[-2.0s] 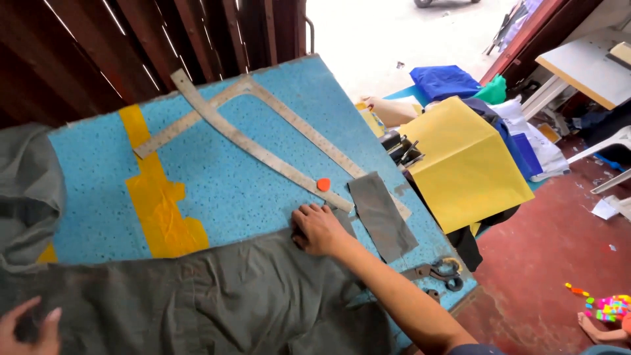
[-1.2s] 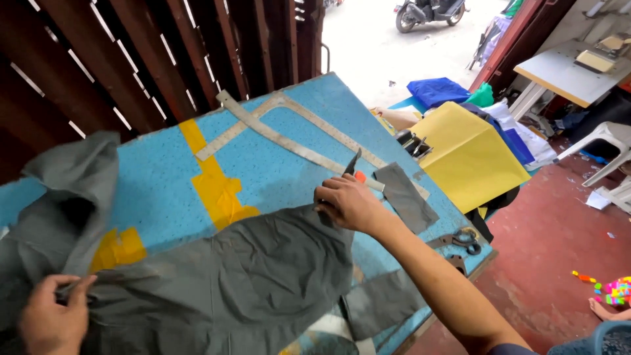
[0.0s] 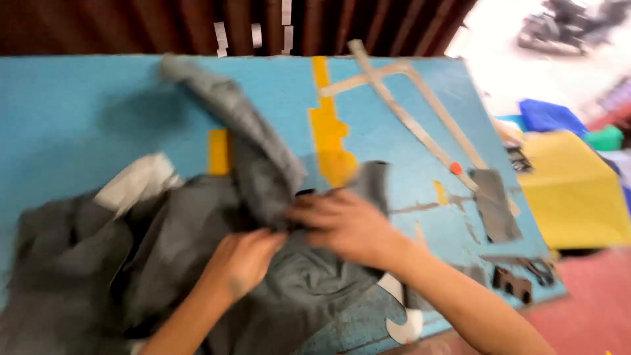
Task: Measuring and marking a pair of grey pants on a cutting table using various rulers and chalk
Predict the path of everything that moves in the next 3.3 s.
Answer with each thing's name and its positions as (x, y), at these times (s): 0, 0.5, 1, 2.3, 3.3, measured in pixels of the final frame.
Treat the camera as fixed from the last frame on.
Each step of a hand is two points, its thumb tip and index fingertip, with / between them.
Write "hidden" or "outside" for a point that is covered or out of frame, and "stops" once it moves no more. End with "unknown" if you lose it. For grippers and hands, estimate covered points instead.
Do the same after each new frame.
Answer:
grey pants: (197, 247) (298, 201) (248, 265) (304, 279) (256, 296)
right hand: (309, 239)/(313, 239) (315, 219)/(319, 232) (432, 227)/(440, 229) (460, 253)/(464, 243) (467, 223)/(464, 219)

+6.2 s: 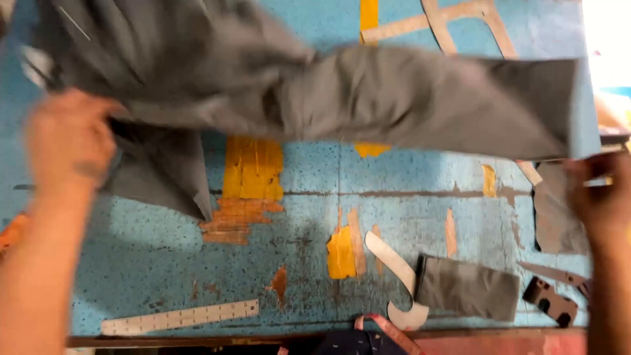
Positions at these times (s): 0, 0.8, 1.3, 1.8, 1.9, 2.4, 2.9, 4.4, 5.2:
grey pants: (256, 84) (252, 141) (239, 133) (243, 134) (243, 134) (243, 134) (242, 144) (377, 178) (407, 196)
left hand: (93, 124)/(119, 107) (256, 134)/(262, 116) (248, 96)/(217, 56) (347, 190)/(337, 150) (349, 191)/(338, 150) (356, 196)/(348, 158) (358, 202)/(353, 167) (508, 278)/(501, 243) (494, 284)/(491, 254)
right hand: (573, 158)/(590, 169) (425, 215)/(443, 187) (413, 203)/(437, 175) (388, 140)/(385, 117) (382, 136)/(384, 116) (317, 116)/(314, 89) (344, 98)/(352, 90) (497, 162)/(503, 158) (503, 153)/(516, 152)

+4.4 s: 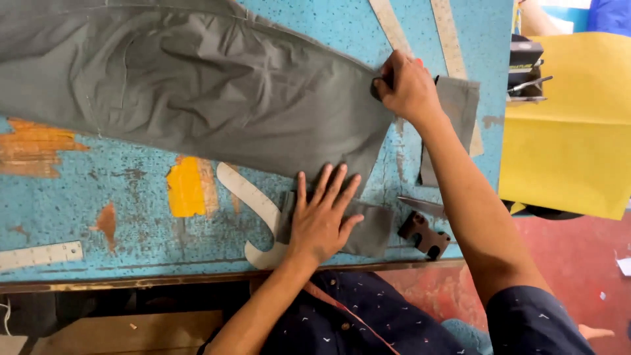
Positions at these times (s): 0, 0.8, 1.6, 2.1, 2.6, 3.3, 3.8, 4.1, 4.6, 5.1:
grey pants: (168, 84) (189, 106) (211, 78) stops
short straight ruler: (37, 255) (37, 255) outside (28, 170) (327, 141) (348, 139) (351, 138) (353, 137) (356, 137) (359, 135)
orange tailor's chalk: (419, 62) hidden hidden hidden hidden hidden hidden (392, 145) (369, 163) (366, 166)
left hand: (362, 215)/(359, 176) (344, 221)/(343, 188) (44, 255)/(27, 227) (32, 189)/(24, 184) (362, 93)/(355, 90) (379, 91)/(371, 92) (377, 92)/(371, 92) stops
right hand: (383, 81)/(389, 77) (389, 70)/(403, 69) unknown

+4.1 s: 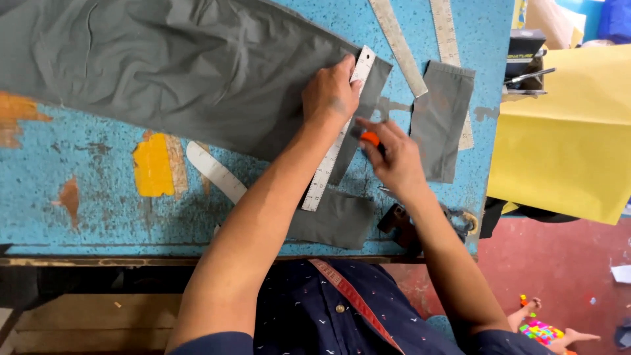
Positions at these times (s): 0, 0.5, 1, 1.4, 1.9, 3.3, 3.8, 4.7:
grey pants: (158, 64) (158, 64) (158, 64) (158, 64) (158, 64) (4, 16) outside outside
short straight ruler: (339, 129) (336, 131) (334, 130) (330, 132) (314, 143) (47, 166) outside outside
orange tailor's chalk: (370, 139) (347, 156) (342, 159) (335, 158) hidden hidden hidden hidden
left hand: (356, 82)/(347, 83) (358, 80)/(349, 81) (358, 80)/(350, 82) (353, 80)/(345, 82) (337, 94)/(325, 84) (149, 134)/(140, 110) (80, 132)/(74, 104) (87, 130)/(95, 112)
right hand: (363, 140)/(360, 119) (347, 159)/(342, 153) (339, 161)/(336, 158) (335, 161)/(338, 160) (383, 181)/(377, 182) outside outside outside

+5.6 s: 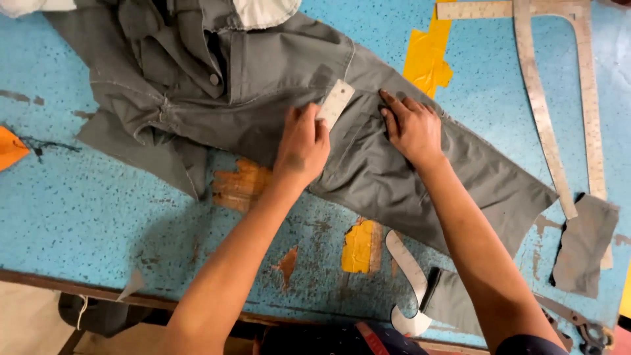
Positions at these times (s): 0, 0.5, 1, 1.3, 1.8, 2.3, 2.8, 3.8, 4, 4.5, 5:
short straight ruler: (317, 123) (345, 129) (347, 129) (350, 127) (356, 122) (338, 95) (267, 197) (265, 199) (264, 200) stops
orange tailor's chalk: hidden hidden hidden (394, 124) (336, 176) (330, 174) (320, 176) (339, 174) (329, 171) (317, 171) (368, 213)
left hand: (324, 122)/(321, 116) (364, 92)/(367, 81) (364, 91)/(366, 83) (362, 91)/(361, 86) (361, 92)/(364, 83) (335, 89)/(340, 80) (308, 176)/(286, 150) stops
right hand: (384, 110)/(382, 93) (387, 109)/(385, 94) (388, 109)/(386, 93) (385, 132)/(383, 104) (339, 180)/(335, 173) (332, 178)/(337, 179) (321, 180)/(321, 180) (337, 177)/(341, 175) (328, 175)/(329, 171) (321, 175)/(320, 176) (371, 215)/(372, 212)

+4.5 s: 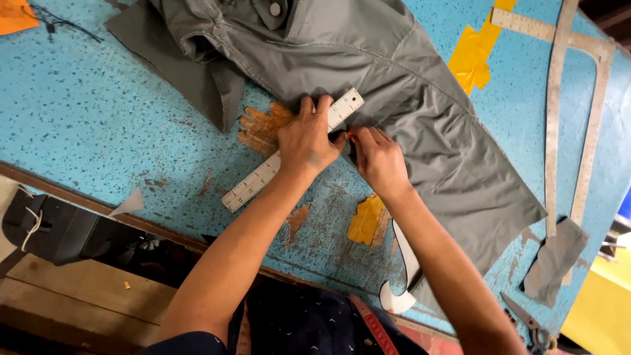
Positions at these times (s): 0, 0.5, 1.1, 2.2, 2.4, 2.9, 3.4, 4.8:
grey pants: (340, 69) (340, 69) (340, 69) (340, 69) (359, 84) (324, 65) (258, 92) (248, 36)
short straight ruler: (293, 150) (293, 153) (314, 169) (98, 67) (179, 89) (53, 102) (177, 61) (428, 214)
orange tailor's chalk: (352, 134) (388, 188) (455, 207) (462, 201) (458, 194) (446, 176) (442, 134) (360, 206)
left hand: (345, 138)/(330, 106) (346, 137)/(332, 104) (359, 153)/(349, 127) (156, 82)/(115, 64) (238, 88)/(177, 32) (127, 115)/(141, 77) (271, 105)/(283, 47) (355, 78)/(376, 62)
right hand: (355, 139)/(354, 140) (392, 189)/(393, 188) (464, 209)/(459, 205) (475, 204)/(470, 198) (469, 180)/(470, 186) (430, 155)/(460, 152) (425, 118)/(447, 103) (417, 241)/(424, 242)

